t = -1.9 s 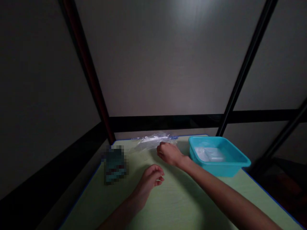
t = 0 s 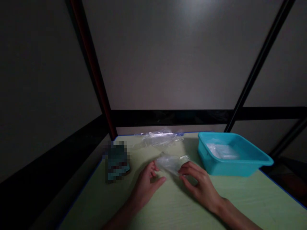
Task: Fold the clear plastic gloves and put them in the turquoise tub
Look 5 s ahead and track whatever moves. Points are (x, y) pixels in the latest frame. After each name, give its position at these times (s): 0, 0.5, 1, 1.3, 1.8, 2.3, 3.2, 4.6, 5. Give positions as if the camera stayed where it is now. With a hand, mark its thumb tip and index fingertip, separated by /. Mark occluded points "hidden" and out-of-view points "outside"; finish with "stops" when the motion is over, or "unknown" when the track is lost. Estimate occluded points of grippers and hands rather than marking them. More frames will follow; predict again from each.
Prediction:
clear plastic glove: (170, 164) (169, 167) (174, 177) (164, 190) (167, 202) (176, 195) (180, 215) (184, 200) (185, 198)
left hand: (163, 176)/(160, 170) (152, 167)/(152, 167) (151, 190)/(161, 190) (156, 170)/(165, 173) (162, 183)/(162, 170) (166, 187)/(165, 171) (165, 179)/(167, 188) (166, 202)/(171, 177) (166, 200)/(169, 175)
right hand: (182, 178)/(179, 178) (188, 168)/(189, 173) (201, 161)/(201, 163) (191, 187)/(191, 191) (181, 205)/(178, 194) (187, 171)/(190, 178) (188, 182)/(184, 159) (193, 173)/(184, 159) outside/(180, 218)

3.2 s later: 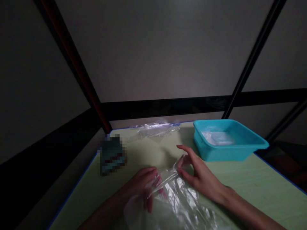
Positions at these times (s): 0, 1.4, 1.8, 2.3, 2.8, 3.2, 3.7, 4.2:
clear plastic glove: (174, 201) (179, 187) (180, 185) (181, 192) (181, 194) (180, 192) (185, 192) (177, 187)
left hand: (159, 169)/(161, 177) (162, 189)/(166, 167) (162, 188)/(164, 165) (171, 189)/(171, 166) (181, 220)/(175, 176) (175, 219)/(170, 175) (194, 190)/(187, 163) (158, 172)/(158, 156)
right hand: (182, 170)/(178, 148) (188, 161)/(179, 149) (179, 223)/(174, 203) (178, 168)/(170, 164) (171, 180)/(167, 163) (188, 183)/(183, 162) (191, 182)/(186, 162) (192, 182)/(187, 162)

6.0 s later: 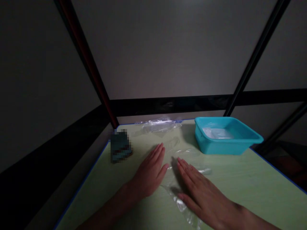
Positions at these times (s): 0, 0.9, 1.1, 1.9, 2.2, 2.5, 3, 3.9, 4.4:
clear plastic glove: (176, 174) (176, 175) (177, 175) (175, 166) (175, 165) (174, 166) (176, 167) (174, 168) (170, 168)
left hand: (168, 165)/(166, 149) (152, 168)/(155, 153) (158, 170)/(162, 166) (173, 202)/(185, 183) (176, 216)/(186, 183) (176, 221)/(187, 189) (164, 180)/(169, 164) (172, 164)/(172, 149) (152, 163)/(153, 150)
right hand: (181, 193)/(177, 164) outside/(189, 193) (207, 228)/outside (194, 200)/(181, 178) (193, 203)/(184, 171) (195, 201)/(184, 169) (177, 138)/(177, 138) (172, 176)/(170, 151) (171, 179)/(170, 153)

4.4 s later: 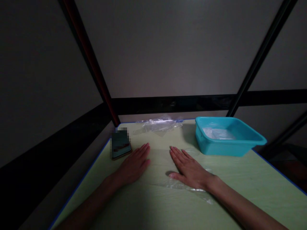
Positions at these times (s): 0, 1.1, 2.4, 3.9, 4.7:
clear plastic glove: (169, 167) (175, 180) (173, 185) (170, 173) (168, 158)
left hand: (151, 162)/(152, 149) (174, 215)/(184, 200) (157, 160)/(165, 155) (159, 154)/(171, 162) (159, 155)/(168, 159)
right hand: (169, 178)/(170, 152) (174, 167)/(160, 155) (185, 157)/(174, 158) (194, 172)/(193, 174) (181, 157)/(186, 160)

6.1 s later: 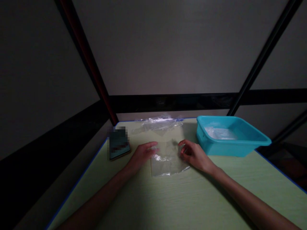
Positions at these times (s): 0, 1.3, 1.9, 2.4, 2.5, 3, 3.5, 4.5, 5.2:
clear plastic glove: (168, 160) (167, 159) (170, 157) (173, 161) (172, 165) (167, 171) (169, 169) stops
left hand: (159, 150)/(159, 144) (165, 171)/(164, 151) (159, 177)/(165, 162) (157, 162)/(159, 165) (158, 160)/(157, 165) (164, 149)/(162, 152) (151, 154)/(154, 155) (151, 161)/(157, 159) (173, 177)/(167, 151)
right hand: (183, 155)/(178, 148) (174, 183)/(172, 154) (188, 171)/(189, 175) (190, 157)/(192, 160) (190, 156)/(192, 157) (188, 172)/(191, 175) (181, 158)/(173, 147) (175, 163)/(173, 147) (173, 161)/(172, 146)

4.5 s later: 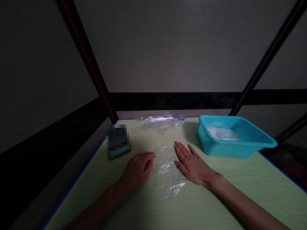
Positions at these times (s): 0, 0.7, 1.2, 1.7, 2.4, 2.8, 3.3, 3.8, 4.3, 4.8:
clear plastic glove: (169, 168) (170, 167) (171, 168) (172, 168) (170, 156) (167, 153) (167, 153) (165, 152) (169, 152) (168, 152)
left hand: (151, 161)/(157, 159) (173, 178)/(168, 151) (153, 160)/(157, 153) (155, 161)/(157, 158) (155, 159)/(156, 155) (152, 149)/(151, 145) (152, 148)/(151, 145) (161, 155)/(163, 144) (173, 162)/(168, 145) (157, 166)/(161, 146)
right hand: (176, 163)/(174, 147) (174, 162)/(173, 146) (197, 180)/(194, 180) (199, 176)/(198, 181) (187, 155)/(188, 159) (183, 148)/(183, 144) (183, 146)/(181, 145) (177, 153)/(172, 141) (173, 155)/(172, 142) (180, 149)/(175, 141)

